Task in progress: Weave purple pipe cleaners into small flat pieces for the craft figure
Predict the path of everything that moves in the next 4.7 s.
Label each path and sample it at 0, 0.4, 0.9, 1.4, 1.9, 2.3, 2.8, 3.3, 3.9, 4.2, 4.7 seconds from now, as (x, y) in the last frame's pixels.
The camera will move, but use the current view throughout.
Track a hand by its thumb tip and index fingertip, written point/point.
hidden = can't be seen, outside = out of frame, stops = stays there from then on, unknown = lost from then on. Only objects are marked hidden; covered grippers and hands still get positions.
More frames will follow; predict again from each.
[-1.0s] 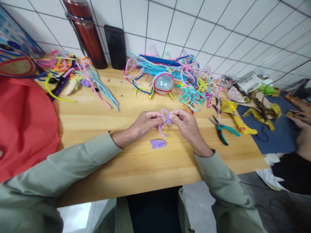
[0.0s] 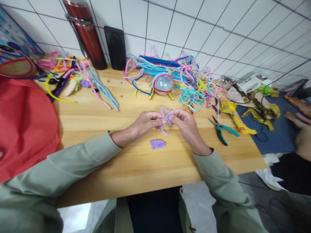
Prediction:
purple pipe cleaner weaving: (167, 118) (169, 121) (169, 121) (170, 121) (171, 121) (173, 116) (170, 114) (171, 119) (174, 122) stops
left hand: (169, 122)/(164, 125) (168, 126)/(165, 128) (166, 125)/(164, 127) (168, 124)/(167, 125) (168, 121)/(167, 122) (173, 122)/(169, 120) (171, 117)/(166, 117) (174, 124)/(168, 125) stops
right hand: (168, 116)/(169, 118) (168, 115)/(169, 120) (168, 116)/(169, 114) (170, 114)/(171, 110) (171, 114)/(170, 110) (177, 112)/(179, 107) (171, 117)/(177, 112) (177, 117)/(174, 111) (173, 121)/(172, 120) (171, 121)/(171, 120) (171, 121)/(170, 120)

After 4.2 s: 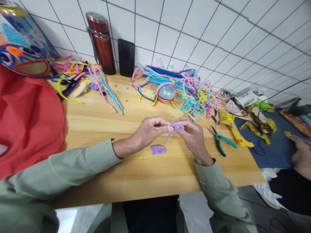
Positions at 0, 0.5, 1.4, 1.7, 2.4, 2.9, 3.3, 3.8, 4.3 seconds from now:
purple pipe cleaner weaving: (175, 128) (175, 128) (174, 128) (174, 129) (170, 124) stops
left hand: (174, 129)/(170, 130) (175, 129)/(170, 130) (175, 128)/(169, 130) (173, 129)/(169, 130) (171, 124)/(165, 126) (171, 124)/(166, 125) (172, 122)/(167, 125) (171, 123)/(167, 126) (172, 126)/(167, 126)

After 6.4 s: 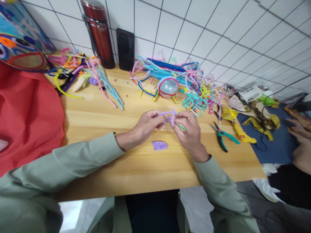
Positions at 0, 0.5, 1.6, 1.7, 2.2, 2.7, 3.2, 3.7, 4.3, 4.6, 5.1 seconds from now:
purple pipe cleaner weaving: (169, 117) (167, 118) (170, 125) (170, 125) (170, 125) (170, 125) (169, 126) (171, 126) (171, 127) (170, 125) (172, 123)
left hand: (170, 117)/(165, 121) (169, 121)/(165, 124) (173, 130)/(166, 133) (172, 130)/(166, 133) (172, 130)/(169, 132) (173, 131)/(170, 132) (174, 133)/(168, 131) (175, 134)/(168, 132) (176, 137)/(173, 136) (175, 132)/(170, 134) (172, 124)/(170, 127)
right hand: (173, 122)/(171, 123) (172, 122)/(171, 122) (170, 127)/(170, 117) (170, 125)/(170, 115) (170, 125)/(171, 115) (170, 124)/(171, 113) (170, 123)/(172, 113) (174, 120)/(174, 113) (173, 121)/(173, 113) (175, 119)/(177, 110) (174, 119)/(175, 123)

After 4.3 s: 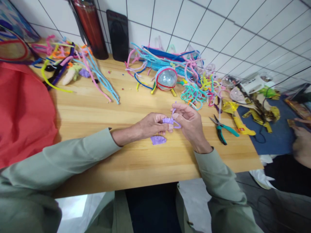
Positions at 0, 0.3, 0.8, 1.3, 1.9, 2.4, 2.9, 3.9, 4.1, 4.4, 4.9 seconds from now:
purple pipe cleaner weaving: (170, 121) (169, 119) (171, 116) (167, 115) (167, 113) (166, 114) (171, 119) (170, 115) stops
left hand: (174, 131)/(171, 130) (173, 126)/(169, 128) (170, 118)/(168, 121) (170, 123)/(168, 124) (173, 118)/(168, 115) (172, 118)/(167, 117) (174, 124)/(169, 121) (174, 116)/(168, 117) (173, 115)/(167, 116) (173, 115)/(170, 113) (172, 113)/(168, 115)
right hand: (171, 114)/(172, 107) (173, 112)/(176, 103) (173, 113)/(174, 117) (169, 115)/(172, 118) (168, 116)/(171, 120) (173, 114)/(173, 112) (175, 113)/(171, 113) (176, 115)/(170, 114) (174, 115)/(169, 114) (172, 115)/(171, 115) (172, 118)/(173, 112)

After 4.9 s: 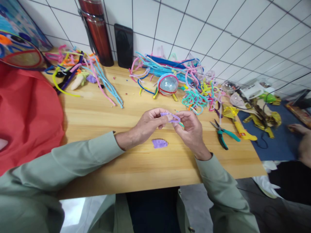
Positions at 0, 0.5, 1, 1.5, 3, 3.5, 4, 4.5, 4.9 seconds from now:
left hand: (174, 117)/(169, 119) (172, 115)/(167, 119) (172, 116)/(169, 118) (174, 121)/(170, 121) (171, 117)/(169, 117) (172, 117)/(169, 118) (171, 118)/(169, 120) (170, 120)/(167, 125) (173, 121)/(168, 125)
right hand: (173, 122)/(174, 117) (172, 121)/(173, 116) (169, 121)/(173, 117) (170, 120)/(176, 115) (171, 122)/(167, 121) (172, 121)/(168, 120) (173, 119)/(173, 120) (171, 121)/(174, 120) (171, 120)/(176, 116)

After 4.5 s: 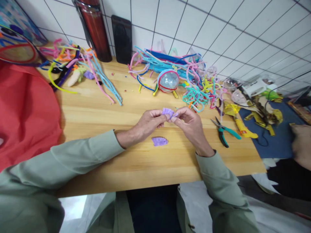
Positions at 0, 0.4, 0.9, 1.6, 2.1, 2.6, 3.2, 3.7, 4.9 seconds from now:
purple pipe cleaner weaving: (168, 113) (169, 113) (170, 114) (170, 116) (168, 118) (168, 119) (171, 120) (170, 118) (167, 117)
left hand: (171, 117)/(167, 122) (173, 119)/(168, 123) (176, 120)/(170, 124) (176, 123)/(170, 124) (174, 124)/(171, 123) (173, 124)/(170, 125) (174, 125)/(174, 125) (175, 124)/(171, 125) (171, 121)/(165, 123)

